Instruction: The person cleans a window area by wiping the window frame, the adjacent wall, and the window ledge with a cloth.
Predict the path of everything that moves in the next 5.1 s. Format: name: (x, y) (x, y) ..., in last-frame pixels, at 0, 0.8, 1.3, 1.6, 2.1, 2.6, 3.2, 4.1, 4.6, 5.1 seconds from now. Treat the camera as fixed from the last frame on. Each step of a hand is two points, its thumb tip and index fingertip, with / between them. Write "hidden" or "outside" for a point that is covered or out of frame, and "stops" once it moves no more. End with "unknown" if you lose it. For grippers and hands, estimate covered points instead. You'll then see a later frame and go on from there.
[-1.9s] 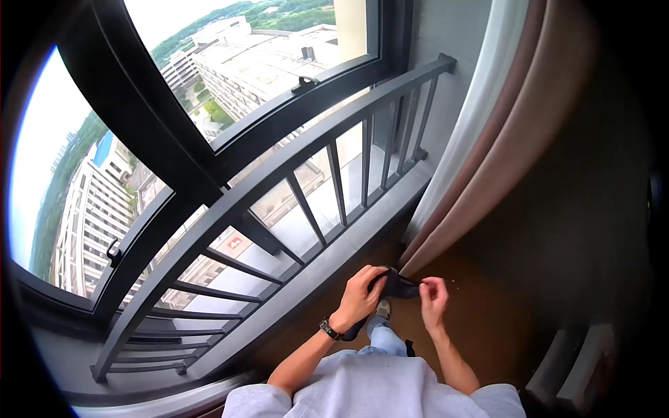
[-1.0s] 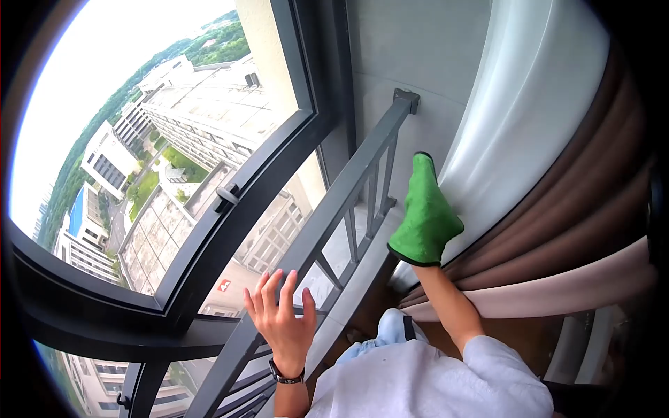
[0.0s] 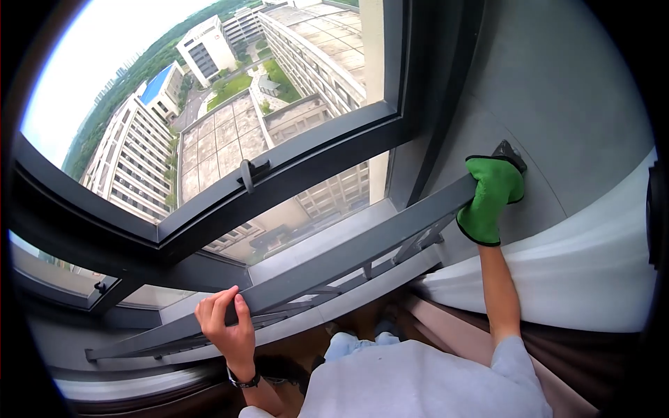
green and dark gray cloth: (489, 196) (353, 194) (236, 234) (317, 185) (345, 177) (418, 145) (447, 24) (367, 77) (303, 153) (394, 114)
left hand: (237, 299)/(235, 291) (222, 309)/(217, 301) (172, 316)/(168, 310) (179, 315)/(176, 308) (191, 304)/(190, 294) (193, 292)/(193, 284) (194, 285)/(197, 283) (191, 287)/(196, 286) (198, 296)/(199, 291) (192, 290)/(195, 284)
right hand: (475, 176)/(475, 165) (326, 157)/(317, 165) (240, 254)/(238, 244) (319, 203)/(317, 193) (353, 192)/(350, 187) (410, 153)/(407, 147) (425, 15)/(430, 2) (344, 85)/(339, 79) (287, 153)/(283, 144) (373, 111)/(376, 110)

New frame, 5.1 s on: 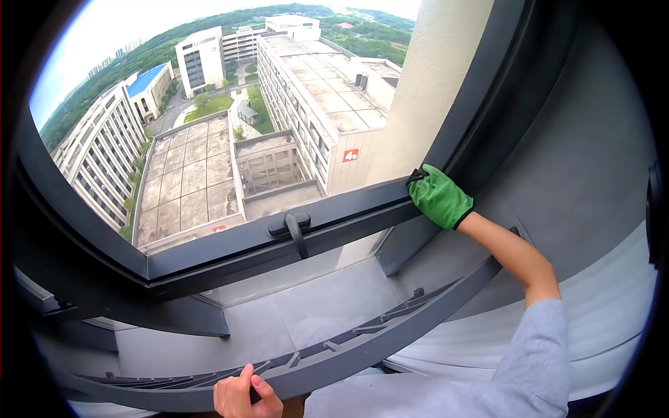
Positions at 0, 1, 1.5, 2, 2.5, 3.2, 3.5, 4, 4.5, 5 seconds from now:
green and dark gray cloth: (439, 198) (412, 209) (429, 160) (436, 141) (435, 142) (429, 149) (410, 180) (431, 162) (414, 178) (377, 185)
right hand: (421, 190)/(423, 189) (432, 193)/(426, 186) (441, 147)/(447, 126) (457, 118)/(450, 112) (457, 114)/(450, 108) (448, 127)/(442, 122) (410, 186)/(417, 178) (439, 168)/(445, 156) (420, 182)/(421, 173) (382, 187)/(390, 183)

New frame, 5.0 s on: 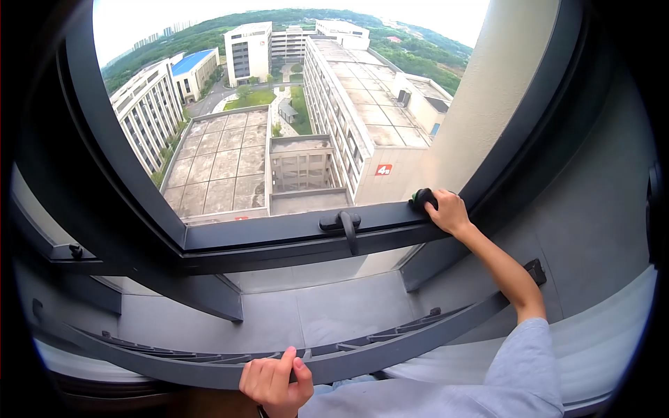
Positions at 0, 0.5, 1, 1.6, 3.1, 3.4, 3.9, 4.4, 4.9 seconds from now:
green and dark gray cloth: (422, 201) (364, 217) (291, 217) (225, 218) (476, 141) (515, 123) (501, 126) (525, 73) outside
left hand: (293, 361)/(291, 352) (293, 363)/(292, 355) (296, 361)/(293, 357) (273, 375)/(273, 370) (267, 359)/(263, 350) (262, 354)/(258, 345) (252, 348)/(249, 347) (254, 351)/(252, 345) (257, 366)/(257, 369)
right hand: (427, 204)/(434, 201) (365, 209)/(370, 205) (287, 231)/(278, 223) (235, 244)/(228, 238) (483, 133)/(477, 118) (503, 116)/(517, 97) (476, 133)/(482, 105) (483, 60)/(496, 33) (275, 4)/outside

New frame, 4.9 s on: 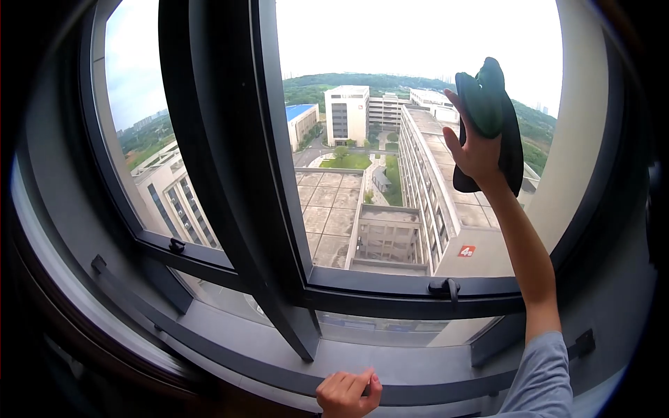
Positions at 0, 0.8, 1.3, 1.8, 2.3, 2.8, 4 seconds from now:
green and dark gray cloth: (489, 120) (306, 196) (352, 264) (403, 283) (331, 276) (317, 281) (330, 270)
left hand: (371, 377)/(368, 380) (322, 372)/(326, 366) (323, 369)/(326, 363) (320, 363)/(322, 358) (319, 364)/(322, 358) (322, 369)/(324, 363) (321, 370)/(324, 364)
right hand: (443, 126)/(447, 91) (287, 189)/(298, 201) (324, 284)/(330, 281) (407, 309)/(419, 291) (334, 296)/(341, 285) (320, 298)/(313, 291) (332, 285)/(335, 277)

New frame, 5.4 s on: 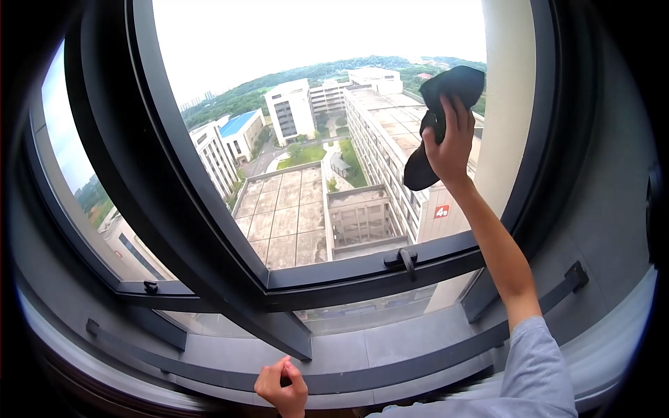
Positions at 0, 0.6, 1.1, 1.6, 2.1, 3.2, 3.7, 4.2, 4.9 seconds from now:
green and dark gray cloth: (441, 115) (330, 216) (385, 111) (342, 244) (345, 138) (344, 214) (385, 246) (440, 232) (323, 242)
right hand: (431, 126)/(442, 96) (349, 224)/(343, 223) (372, 133)/(366, 105) (354, 244)/(353, 242) (343, 164)/(334, 152) (357, 217)/(358, 220) (390, 250)/(391, 246) (439, 212)/(442, 214) (327, 251)/(319, 243)

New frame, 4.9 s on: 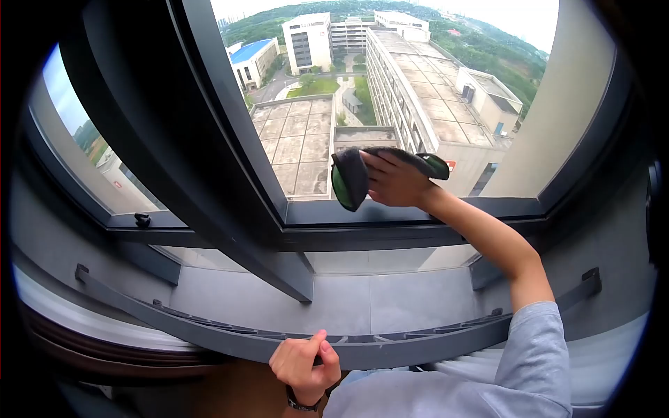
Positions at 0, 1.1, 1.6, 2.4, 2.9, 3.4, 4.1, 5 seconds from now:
green and dark gray cloth: (366, 176) outside (623, 91) hidden hidden hidden hidden hidden
right hand: (369, 187)/(360, 176) outside unknown

